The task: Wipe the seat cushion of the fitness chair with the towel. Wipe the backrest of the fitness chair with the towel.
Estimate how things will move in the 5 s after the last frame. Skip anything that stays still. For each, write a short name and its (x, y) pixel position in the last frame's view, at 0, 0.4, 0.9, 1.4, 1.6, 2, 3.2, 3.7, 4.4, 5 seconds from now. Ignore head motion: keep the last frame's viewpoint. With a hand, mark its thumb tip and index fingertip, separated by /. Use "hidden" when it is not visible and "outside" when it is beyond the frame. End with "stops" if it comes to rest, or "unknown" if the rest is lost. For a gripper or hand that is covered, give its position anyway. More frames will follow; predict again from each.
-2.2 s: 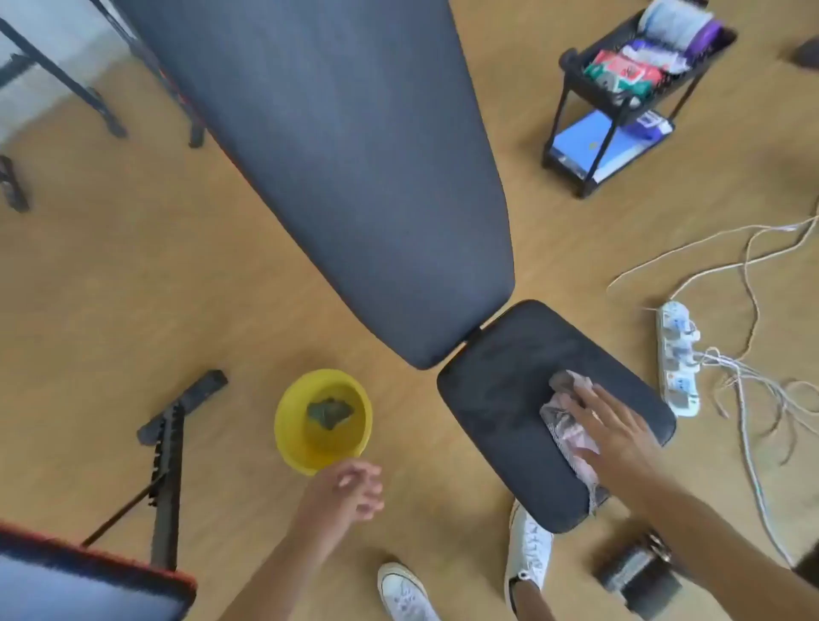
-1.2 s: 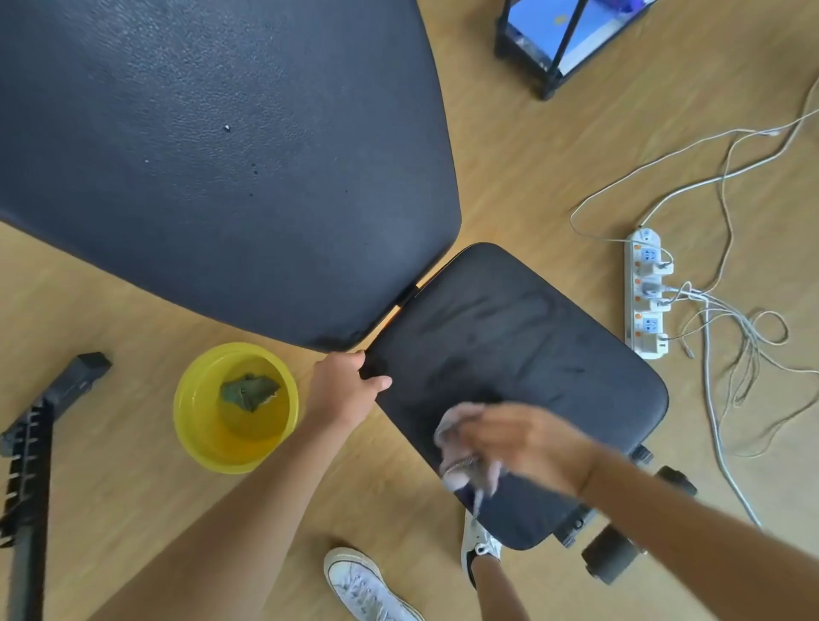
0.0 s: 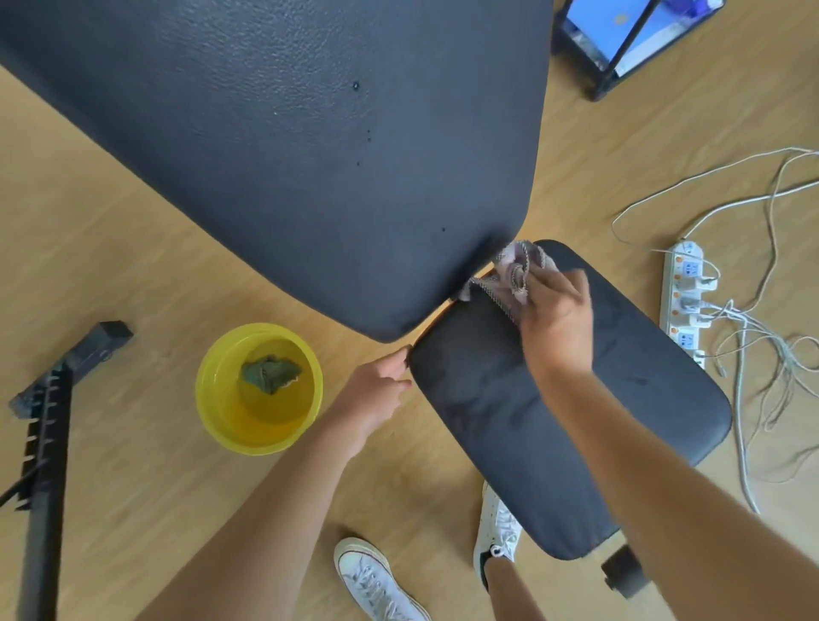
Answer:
pinkish-grey towel: (514, 275) (498, 279) (610, 282) (571, 256) (708, 370) (625, 305) (536, 522) (504, 465) (528, 496) outside
left hand: (387, 395)/(403, 351) (414, 379)/(415, 349) (448, 375)/(407, 338) (447, 373)/(407, 338) (446, 376)/(404, 346) (446, 374)/(405, 339) (447, 375)/(406, 341) (419, 353)/(405, 373) (428, 427)/(394, 369) outside
right hand: (513, 295)/(499, 290) (515, 312)/(508, 299) (600, 305)/(648, 323) (571, 279)/(628, 282) (687, 396)/(760, 418) (621, 320)/(659, 334) (502, 499)/(498, 521) (488, 440)/(477, 452) (507, 539)/(512, 554) outside

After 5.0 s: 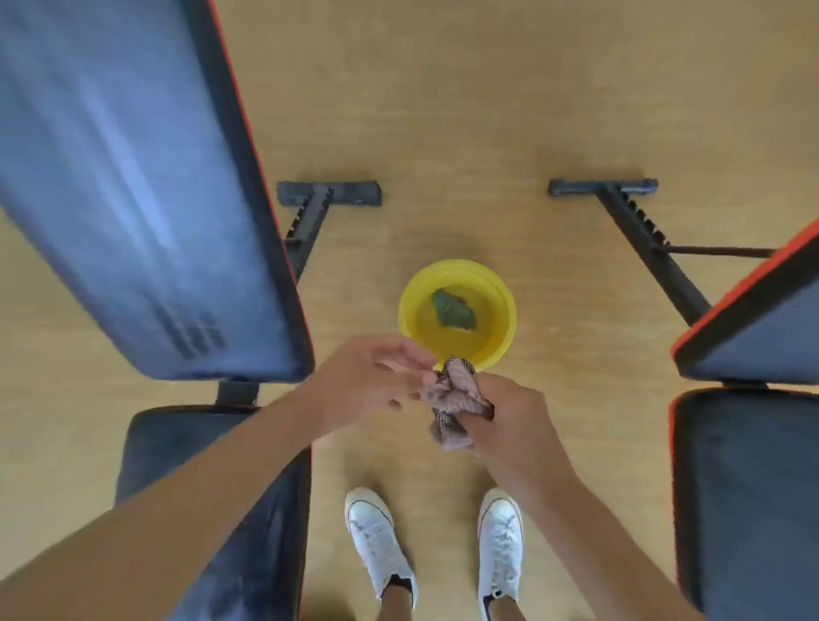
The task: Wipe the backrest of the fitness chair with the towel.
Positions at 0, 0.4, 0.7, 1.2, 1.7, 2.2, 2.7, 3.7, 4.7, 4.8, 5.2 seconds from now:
pinkish-grey towel: (456, 402) (241, 433) (204, 600) (233, 521) (217, 430) (168, 556) outside (96, 489) (302, 443) (295, 448) (293, 444)
left hand: (428, 385)/(428, 374) (133, 447)/(149, 425) (4, 550)/(21, 520) outside/(91, 612) outside/(99, 605) outside/(82, 609) outside/(104, 602) outside outside stops
right hand: (469, 417)/(450, 413) (268, 426)/(259, 428) (218, 566)/(227, 583) (238, 497)/(252, 509) (215, 433)/(226, 442) (183, 552)/(175, 562) outside (112, 475)/(96, 474) (304, 423)/(302, 448) (303, 425)/(298, 449) (280, 436)/(299, 449)

